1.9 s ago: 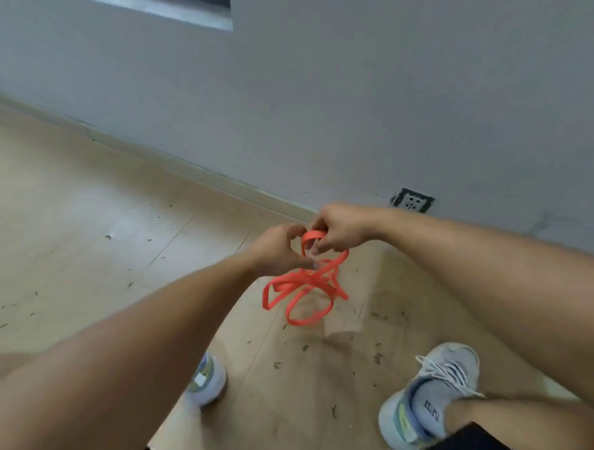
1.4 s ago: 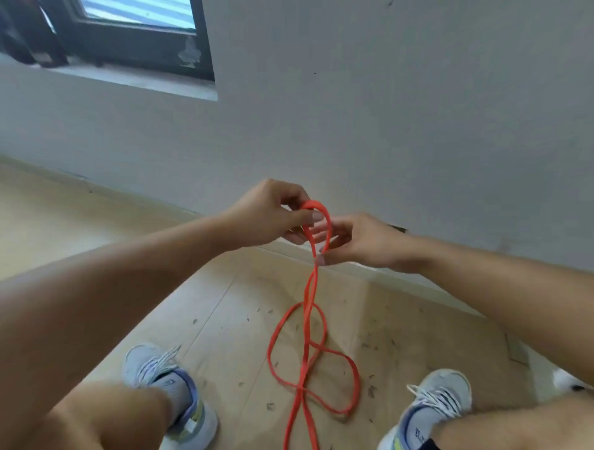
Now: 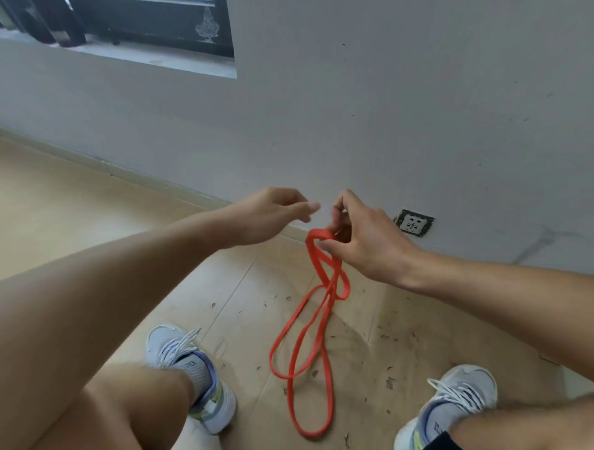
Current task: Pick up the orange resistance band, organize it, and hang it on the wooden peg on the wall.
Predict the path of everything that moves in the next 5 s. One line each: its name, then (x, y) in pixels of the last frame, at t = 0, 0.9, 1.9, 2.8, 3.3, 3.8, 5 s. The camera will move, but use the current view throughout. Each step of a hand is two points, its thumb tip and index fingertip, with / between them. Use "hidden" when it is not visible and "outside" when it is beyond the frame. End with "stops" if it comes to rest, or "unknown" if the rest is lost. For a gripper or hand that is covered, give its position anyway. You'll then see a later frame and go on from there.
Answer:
orange resistance band: (322, 311) (321, 272) (310, 289) (319, 272) (317, 239) (311, 212) (320, 232)
left hand: (317, 206)/(313, 218) (289, 207)/(285, 224) (321, 224)/(300, 232) (324, 180)/(314, 207) (312, 159)/(305, 193) (265, 129)/(258, 167) (358, 180)/(357, 181)
right hand: (318, 241)/(335, 222) (326, 243)/(323, 242) (328, 242)/(323, 236) (324, 229)/(318, 218) (343, 192)/(337, 177) (351, 201)/(349, 187) (297, 153)/(303, 116)

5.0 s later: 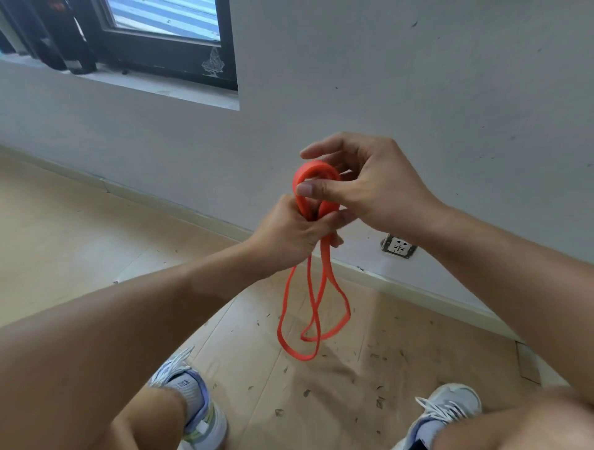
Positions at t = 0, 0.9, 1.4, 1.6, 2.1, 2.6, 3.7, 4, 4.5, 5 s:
orange resistance band: (316, 255) (292, 243) (300, 236) (300, 242) (293, 237) (300, 242) (299, 244) (292, 236) (296, 241) (293, 236)
left hand: (349, 211)/(349, 211) (316, 180)/(316, 193) (316, 173)/(313, 198) (319, 173)/(314, 199) (324, 173)/(309, 199) (331, 177)/(317, 197) (332, 167)/(319, 187) (323, 165)/(307, 187) (329, 172)/(314, 193) (327, 165)/(313, 187)
right hand: (298, 188)/(303, 156) (295, 249)/(292, 242) (298, 245)/(294, 239) (296, 243)/(289, 238) (294, 248)/(290, 243) (295, 261)/(293, 254) (282, 271)/(287, 268) (282, 275)/(279, 263) (289, 275)/(283, 264) (280, 274)/(277, 264)

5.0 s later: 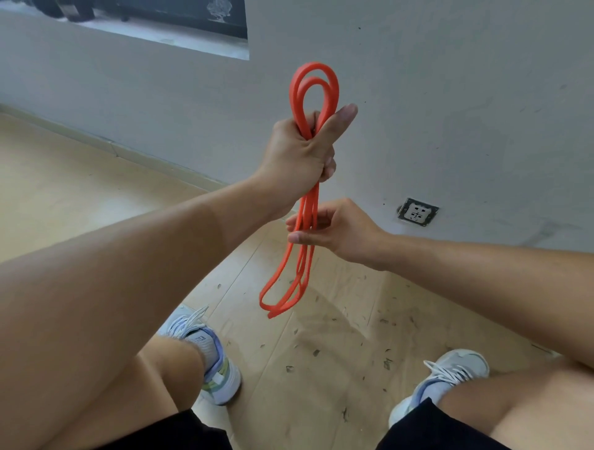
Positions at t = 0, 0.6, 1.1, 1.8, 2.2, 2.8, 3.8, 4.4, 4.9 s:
orange resistance band: (308, 195) (310, 183) (345, 244) (330, 215) (338, 197) (341, 201) (447, 107) outside hidden
left hand: (349, 111)/(332, 139) (271, 118)/(269, 137) (341, 214)/(328, 179) (337, 187)/(325, 178) (335, 184)/(325, 170) (336, 176)/(327, 177) (464, 65)/(451, 30) unknown
right hand: (293, 235)/(291, 225) (318, 197)/(315, 185) (332, 223)/(325, 215) (344, 226)/(357, 207) (354, 193)/(360, 179) (353, 210)/(371, 190) (473, 54)/(480, 25) unknown

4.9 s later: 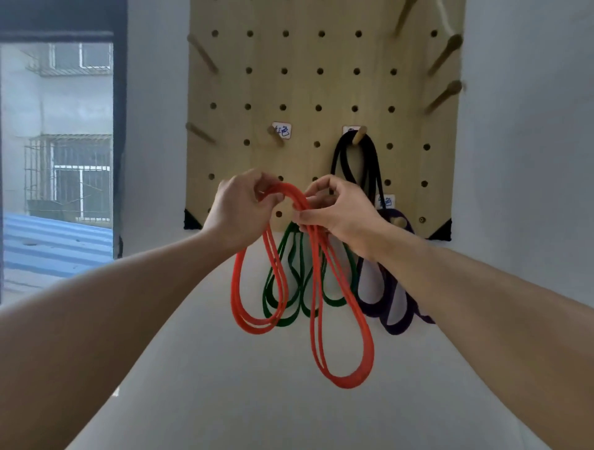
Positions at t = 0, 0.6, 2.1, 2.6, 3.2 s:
orange resistance band: (302, 269) (272, 194) (277, 198) (268, 198) (273, 200)
left hand: (279, 192)/(281, 184) (259, 130)/(257, 125) (256, 167)/(265, 151) (256, 166)/(262, 154) (258, 179)/(263, 162)
right hand: (293, 217)/(304, 197) (275, 136)/(282, 125) (281, 165)/(289, 170) (273, 170)/(278, 167) (278, 182)/(292, 175)

